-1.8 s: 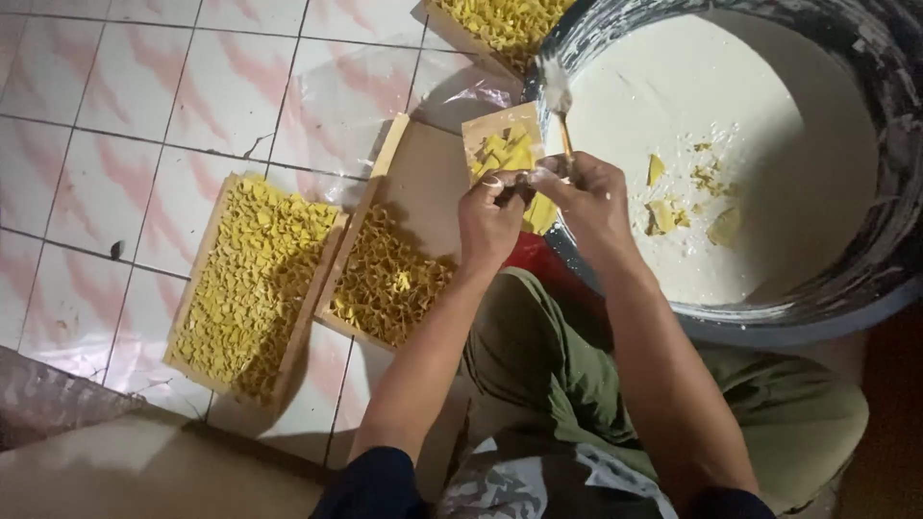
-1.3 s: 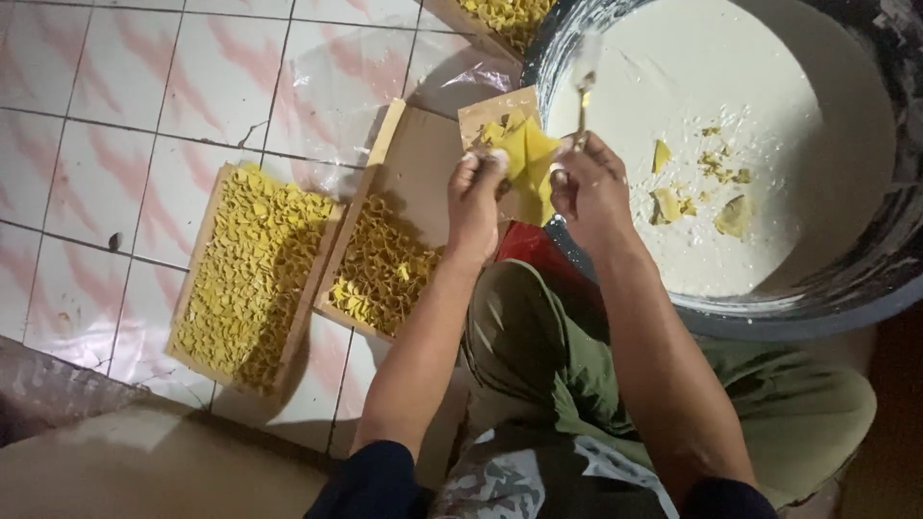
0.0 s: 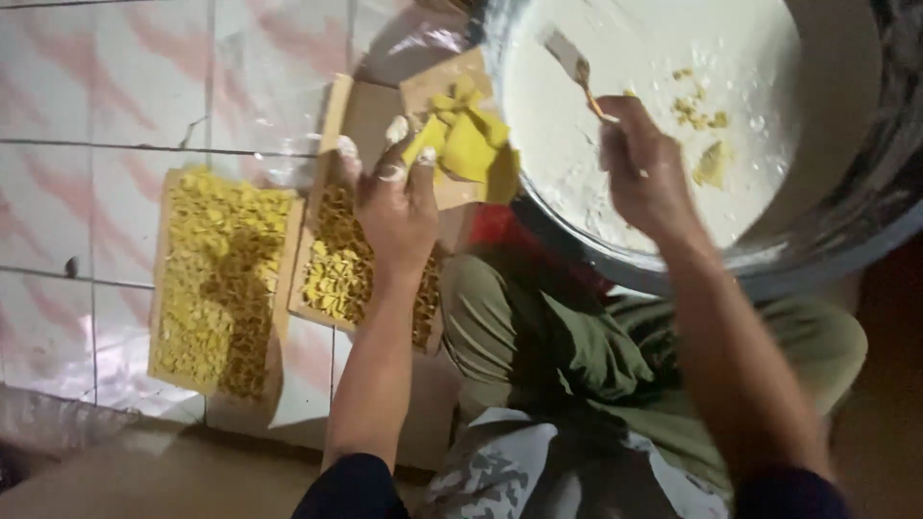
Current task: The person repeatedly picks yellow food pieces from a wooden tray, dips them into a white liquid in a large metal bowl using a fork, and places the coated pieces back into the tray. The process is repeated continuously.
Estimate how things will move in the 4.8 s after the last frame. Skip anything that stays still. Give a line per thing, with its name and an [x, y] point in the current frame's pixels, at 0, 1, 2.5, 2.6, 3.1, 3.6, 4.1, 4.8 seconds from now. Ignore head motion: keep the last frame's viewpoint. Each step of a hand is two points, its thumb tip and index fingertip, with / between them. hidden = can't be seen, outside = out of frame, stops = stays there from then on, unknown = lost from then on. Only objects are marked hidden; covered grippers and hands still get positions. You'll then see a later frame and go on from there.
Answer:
metal fork: [588, 91] [649, 237] [737, 166] [744, 178] [743, 178] [713, 149] [671, 172] [680, 187]
yellow dumpling wrapper: [467, 147] [505, 157] [671, 204] [681, 208] [674, 228] [672, 219] [331, 176] [334, 197]
left hand: [422, 153]/[415, 132] [478, 154]/[482, 153] [643, 214]/[639, 192] [659, 219]/[660, 203] [658, 228]/[664, 217] [649, 225]/[675, 223] [325, 188]/[316, 175] [345, 200]/[338, 181]
right hand: [613, 135]/[598, 112] [683, 249]/[657, 239] [699, 209]/[704, 192] [700, 217]/[704, 198] [690, 222]/[737, 162] [677, 215]/[728, 152] [652, 218]/[678, 198] [670, 233]/[681, 247]

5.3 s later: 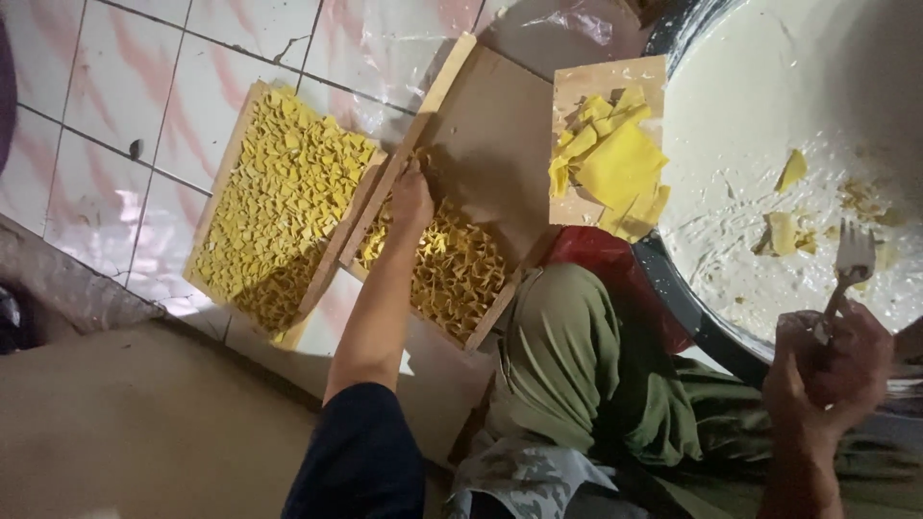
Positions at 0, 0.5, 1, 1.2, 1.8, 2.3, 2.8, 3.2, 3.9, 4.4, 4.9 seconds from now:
metal fork: [841, 288] [829, 282] [824, 272] [810, 264] [756, 308] [796, 298] [833, 297] outside outside outside outside
yellow dumpling wrapper: [620, 164] [620, 164] [586, 157] [598, 175] [699, 206] [731, 219] [824, 236] [834, 271] [882, 331] [891, 340] [882, 352]
left hand: [418, 192]/[415, 159] [589, 204]/[613, 179] [559, 149]/[560, 145] [583, 163]/[568, 139] [675, 167]/[664, 182] [711, 188]/[701, 197] [786, 203]/[787, 209] [792, 231]/[800, 245] [867, 355]/[863, 328] [850, 348]/[866, 329] [881, 356]/[874, 344]
right hand: [796, 318]/[846, 304] [787, 315]/[827, 301] [809, 323]/[812, 292] [838, 323]/[824, 281] [794, 339]/[761, 330] [844, 362]/[818, 325] [853, 365]/[856, 327] [855, 339]/[914, 306] [883, 346]/[903, 336] [908, 357]/[922, 342] [889, 353]/outside

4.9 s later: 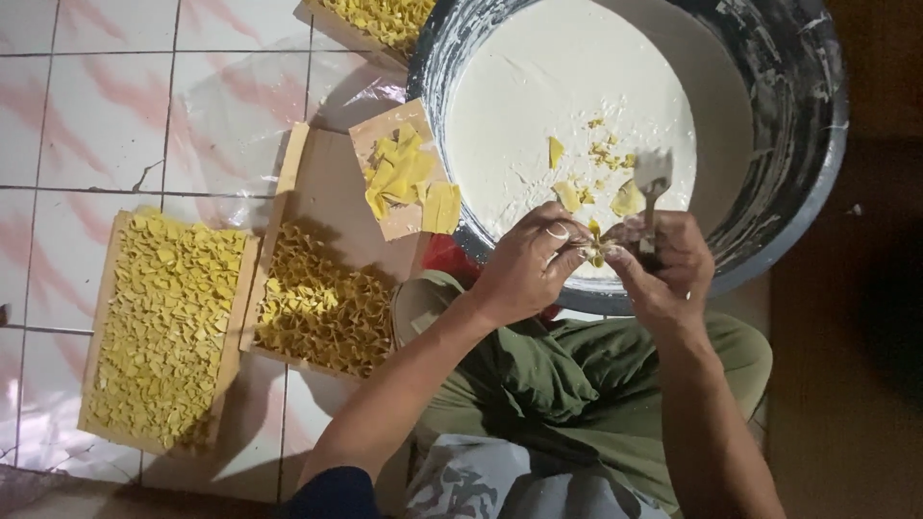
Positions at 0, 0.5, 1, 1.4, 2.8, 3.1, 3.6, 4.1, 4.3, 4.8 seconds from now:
metal fork: [649, 209] [636, 198] [575, 196] [600, 204] [519, 189] [473, 166] [491, 159] [434, 158] [439, 134] [432, 126]
yellow dumpling wrapper: [594, 245] [584, 252] [478, 242] [227, 204] hidden hidden hidden hidden hidden hidden
yellow dumpling wrapper: hidden hidden hidden hidden hidden hidden [397, 160] [362, 167] [369, 170] [430, 211]
small stack of yellow wrapper strips: [441, 208] [441, 208] [441, 208] [441, 208] [441, 208] [452, 206] [469, 207] [415, 203] [407, 205] [437, 222]
left hand: [587, 247]/[586, 242] [566, 251]/[589, 228] [459, 253]/[477, 246] [221, 210]/[218, 201] [420, 198]/[416, 191] [412, 199]/[406, 192] [404, 190]/[403, 195] [327, 172]/[330, 173] [356, 175]/[346, 170] [404, 190]/[415, 187]
right hand: [606, 246]/[628, 221] [594, 248]/[625, 214] [565, 245]/[580, 210] [586, 242]/[599, 228] [497, 215]/[511, 211] [469, 202]/[479, 201] [478, 207]/[484, 211] [426, 184]/[429, 179] [423, 166]/[422, 167] [428, 177]/[424, 173]

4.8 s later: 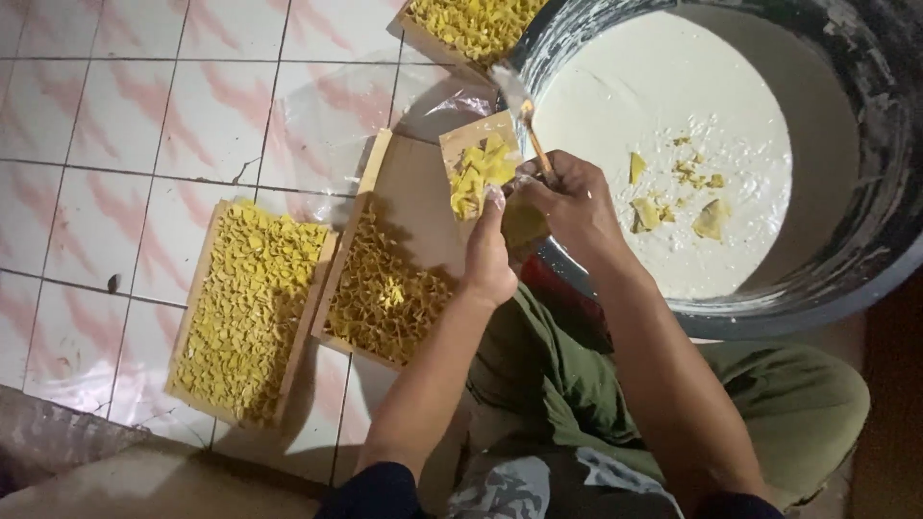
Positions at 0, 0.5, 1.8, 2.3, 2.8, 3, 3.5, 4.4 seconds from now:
metal fork: [531, 133] [667, 248] [650, 229] [714, 238] [748, 197] [738, 210] [759, 201] [601, 196]
yellow dumpling wrapper: [516, 213] [522, 199] [626, 195] [623, 202] [670, 229] [679, 227] [671, 241] [563, 249]
left hand: [494, 192]/[499, 191] [532, 210]/[527, 200] [599, 180]/[608, 183] [597, 184]/[606, 197] [663, 237]/[653, 225] [654, 235]/[650, 226] [670, 244]/[663, 233] [540, 267]/[558, 258]
right hand: [522, 181]/[518, 176] [684, 257]/[668, 259] [651, 268]/[663, 237] [720, 276]/[725, 266] [703, 236]/[713, 221] [705, 240]/[711, 226] [685, 240]/[717, 211] [588, 247]/[609, 195]

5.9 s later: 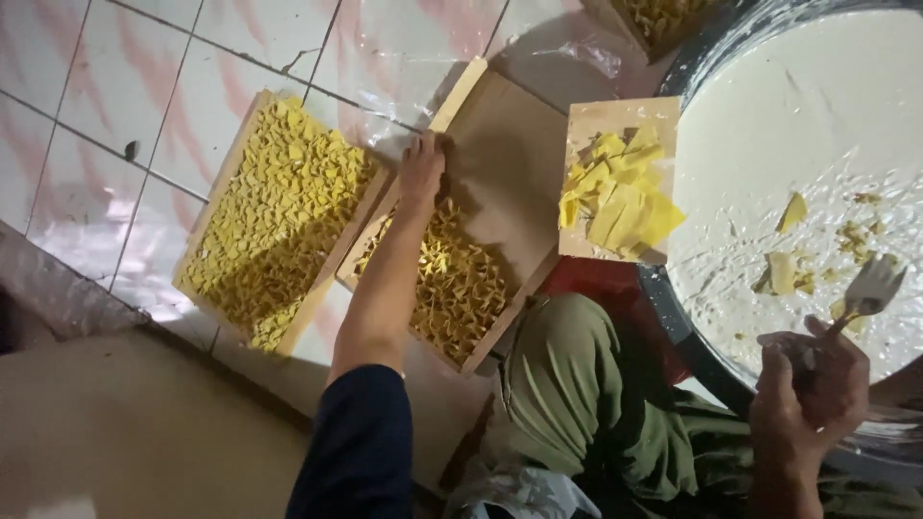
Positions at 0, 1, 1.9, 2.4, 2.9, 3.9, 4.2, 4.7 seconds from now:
metal fork: [844, 317] [816, 291] [866, 220] [907, 239] [741, 329] [796, 302] [808, 327] [844, 305]
yellow dumpling wrapper: hidden hidden [740, 294] [775, 309] [712, 247] [759, 267] [767, 258] [760, 227]
left hand: [433, 159]/[436, 151] [614, 234]/[607, 226] [679, 234]/[673, 209] [776, 311]/[760, 293] [709, 226]/[703, 231] [727, 225]/[734, 267] [747, 229]/[746, 232] [745, 201]/[738, 209]
right hand: [779, 344]/[810, 324] [765, 325]/[793, 308] [790, 291]/[802, 288] [839, 292]/[830, 282] [764, 352]/[735, 345] [792, 373]/[814, 338] [827, 393]/[831, 356] [841, 375]/[865, 330]

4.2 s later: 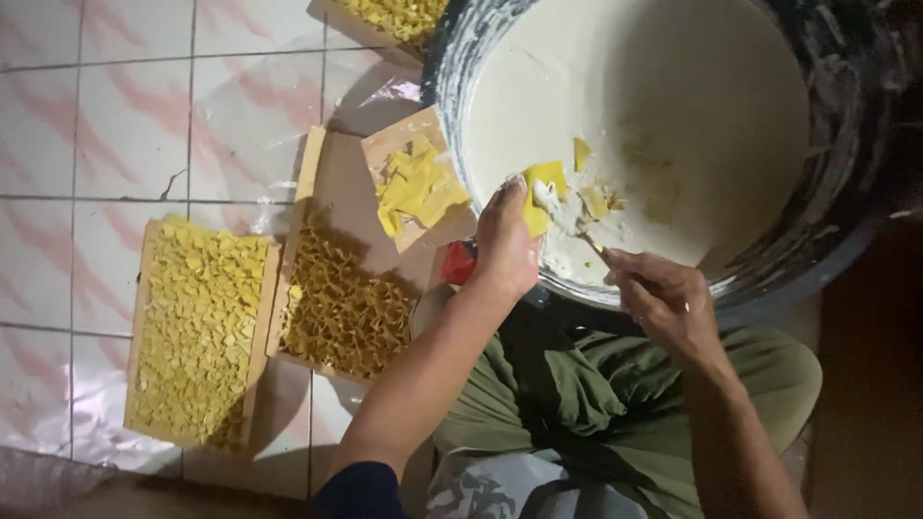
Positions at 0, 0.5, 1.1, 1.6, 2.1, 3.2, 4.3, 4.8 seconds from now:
metal fork: [586, 235] [617, 207] [606, 246] [585, 276] [576, 222] [674, 235] [632, 211] [630, 206]
yellow dumpling wrapper: [542, 196] [521, 175] [479, 174] [490, 191] [510, 187] [597, 241] [584, 269] [571, 283]
left hand: [511, 181]/[525, 183] [493, 162]/[507, 168] [451, 156]/[458, 166] [465, 170]/[456, 177] [472, 180]/[493, 177] [572, 266]/[572, 260] [561, 280]/[591, 272] [544, 285]/[566, 287]
right hand: [619, 279]/[609, 250] [641, 261]/[636, 220] [627, 264]/[608, 261] [602, 280]/[588, 283] [606, 274]/[601, 256] [626, 255]/[629, 236] [584, 269]/[614, 210] [581, 278]/[610, 210]

